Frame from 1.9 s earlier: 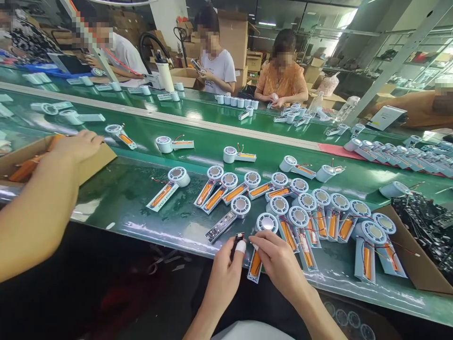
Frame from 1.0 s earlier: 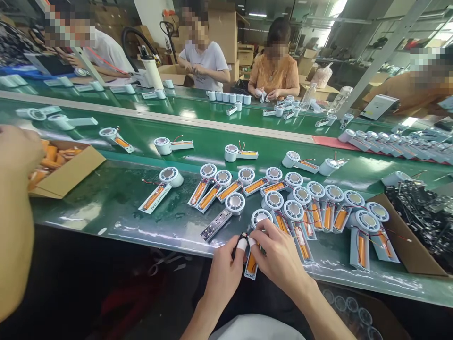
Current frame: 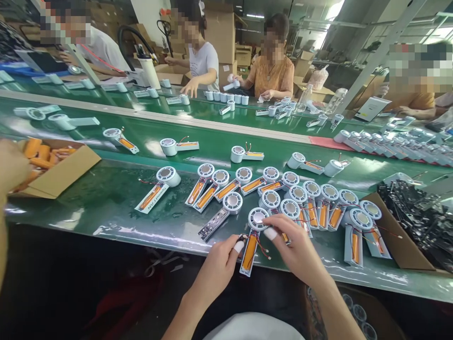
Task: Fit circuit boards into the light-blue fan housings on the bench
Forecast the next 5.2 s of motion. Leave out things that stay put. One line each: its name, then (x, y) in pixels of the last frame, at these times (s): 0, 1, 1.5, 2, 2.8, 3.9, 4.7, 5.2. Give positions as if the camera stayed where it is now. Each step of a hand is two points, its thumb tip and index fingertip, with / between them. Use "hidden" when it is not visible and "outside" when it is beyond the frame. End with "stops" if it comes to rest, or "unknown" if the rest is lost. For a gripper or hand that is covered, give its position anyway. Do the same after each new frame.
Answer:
black circuit board: (241, 241) (234, 243) (238, 241) (239, 242) (238, 241) (232, 251) hidden hidden
left hand: (238, 244)/(244, 253) (233, 249)/(242, 236) (247, 253)/(252, 252) (248, 253)/(253, 254) (241, 252)/(247, 250) (239, 249)/(246, 243) (230, 258)/(249, 240) (229, 254)/(246, 234)
right hand: (269, 232)/(260, 228) (264, 257)/(246, 259) (255, 249)/(248, 249) (256, 251)/(246, 251) (255, 248)/(250, 252) (252, 240)/(243, 239) (265, 243)/(251, 242) (253, 236)/(248, 235)

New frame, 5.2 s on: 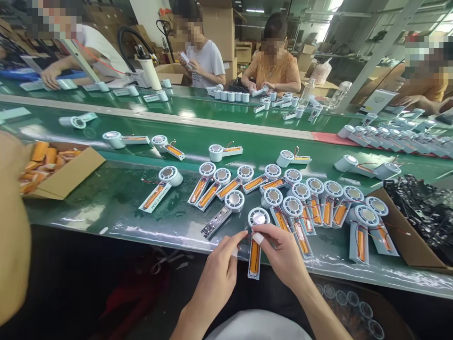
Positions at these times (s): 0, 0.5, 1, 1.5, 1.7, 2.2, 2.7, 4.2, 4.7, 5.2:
light-blue fan housing with orange battery: (256, 240) (256, 240) (255, 240) (258, 241) (254, 242) (258, 246) (249, 246) (246, 244) (247, 237) (250, 235)
black circuit board: hidden (238, 242) (235, 249) (240, 246) (249, 251) (276, 264) (280, 253) (257, 252) (259, 248) (262, 255)
left hand: (231, 252)/(248, 233) (238, 246)/(243, 233) (239, 250)/(245, 235) (240, 247)/(250, 236) (240, 247)/(252, 232) (260, 252)/(256, 246) (258, 242)/(251, 238) (246, 238)/(248, 237) (242, 238)/(242, 228) (249, 232)/(246, 224)
right hand: (255, 234)/(250, 233) (255, 236)/(247, 239) (252, 238)/(244, 241) (251, 238)/(242, 241) (250, 237)/(243, 237) (267, 243)/(262, 244) (269, 248)/(266, 236) (257, 252)/(253, 269) (261, 256)/(258, 233) (263, 259)/(258, 229)

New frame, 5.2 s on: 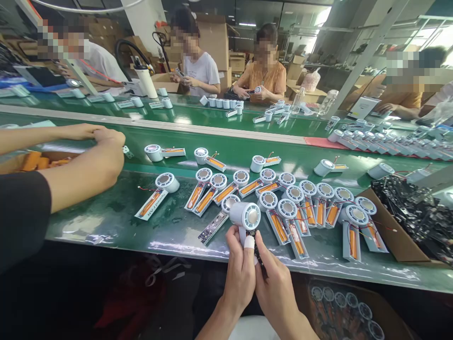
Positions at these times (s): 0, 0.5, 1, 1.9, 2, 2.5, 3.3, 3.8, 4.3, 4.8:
light-blue fan housing with orange battery: (247, 238) (251, 238) (252, 237) (261, 235) (259, 230) (257, 228) (253, 231) (253, 233) stops
black circuit board: (259, 257) (259, 255) (255, 255) (263, 247) (262, 241) (261, 239) (255, 244) (255, 245) stops
left hand: (246, 235)/(243, 227) (248, 233)/(247, 224) (249, 234)/(249, 225) (247, 238)/(255, 235) (225, 234)/(230, 227) (222, 240)/(225, 227) (224, 244)/(225, 233) (225, 244)/(225, 233) (223, 244)/(226, 234) (226, 241)/(228, 226)
right hand: (260, 261)/(255, 232) (260, 260)/(255, 229) (266, 273)/(255, 229) (263, 262)/(264, 234) (265, 256)/(264, 232) (267, 251)/(261, 230) (267, 262)/(260, 239) (260, 267)/(255, 241) (257, 266)/(253, 244) (253, 259)/(252, 236)

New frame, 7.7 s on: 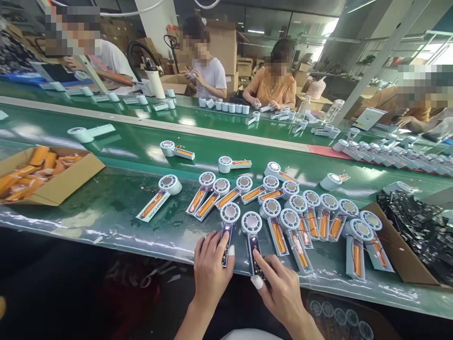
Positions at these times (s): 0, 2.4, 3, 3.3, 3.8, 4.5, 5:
light-blue fan housing with orange battery: (254, 243) (356, 176) stops
black circuit board: (256, 257) (361, 182) stops
light-blue fan housing with circuit board: (227, 232) (340, 174) stops
light-blue fan housing with orange battery: (234, 164) (253, 165) (237, 201) (240, 235) (248, 231) (248, 234) (246, 237)
light-blue fan housing with orange battery: (280, 173) (296, 173) (268, 183) (259, 232) (267, 236) stops
black circuit board: hidden hidden hidden hidden hidden (323, 205) (221, 243)
left hand: (226, 248)/(229, 233) (250, 165)/(247, 157) (217, 186)/(240, 182) (227, 225)/(251, 214) (252, 226)/(248, 208) (229, 244)/(235, 246) (224, 243)/(217, 229)
right hand: (257, 275)/(253, 252) (289, 179)/(289, 175) (269, 195)/(257, 190) (261, 249)/(249, 235) (451, 240)/(439, 240) (344, 231)/(328, 220) (250, 234)/(250, 239)

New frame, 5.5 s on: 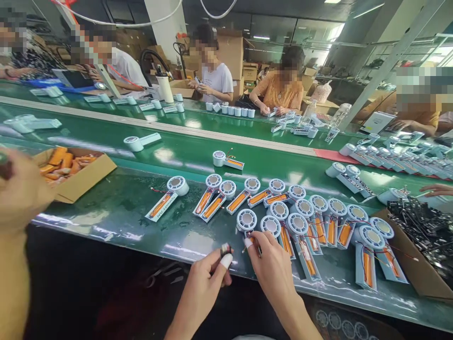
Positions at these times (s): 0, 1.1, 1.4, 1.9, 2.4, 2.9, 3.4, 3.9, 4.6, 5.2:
light-blue fan housing with orange battery: (248, 238) (244, 246) (245, 247) (245, 246) (244, 248) (246, 246) (246, 246) (246, 247) (244, 248) (243, 249)
black circuit board: (224, 254) (220, 245) (227, 244) (226, 244) (222, 245) (228, 250) (233, 248) (235, 245) (231, 249) (228, 250)
left hand: (232, 258)/(233, 260) (231, 242)/(232, 240) (239, 244)/(238, 243) (239, 242)/(239, 239) (239, 242)/(230, 244) (234, 250)/(236, 259) (231, 252)/(239, 250) (227, 254)/(238, 250) (228, 253)/(235, 243) (224, 258)/(233, 262)
right hand: (254, 240)/(248, 238) (246, 247)/(238, 249) (247, 247)/(236, 246) (249, 247)/(236, 246) (245, 248)/(235, 247) (248, 246)/(240, 246) (249, 246)/(241, 250) (247, 244)/(241, 248) (257, 259)/(236, 261) (249, 260)/(238, 268)

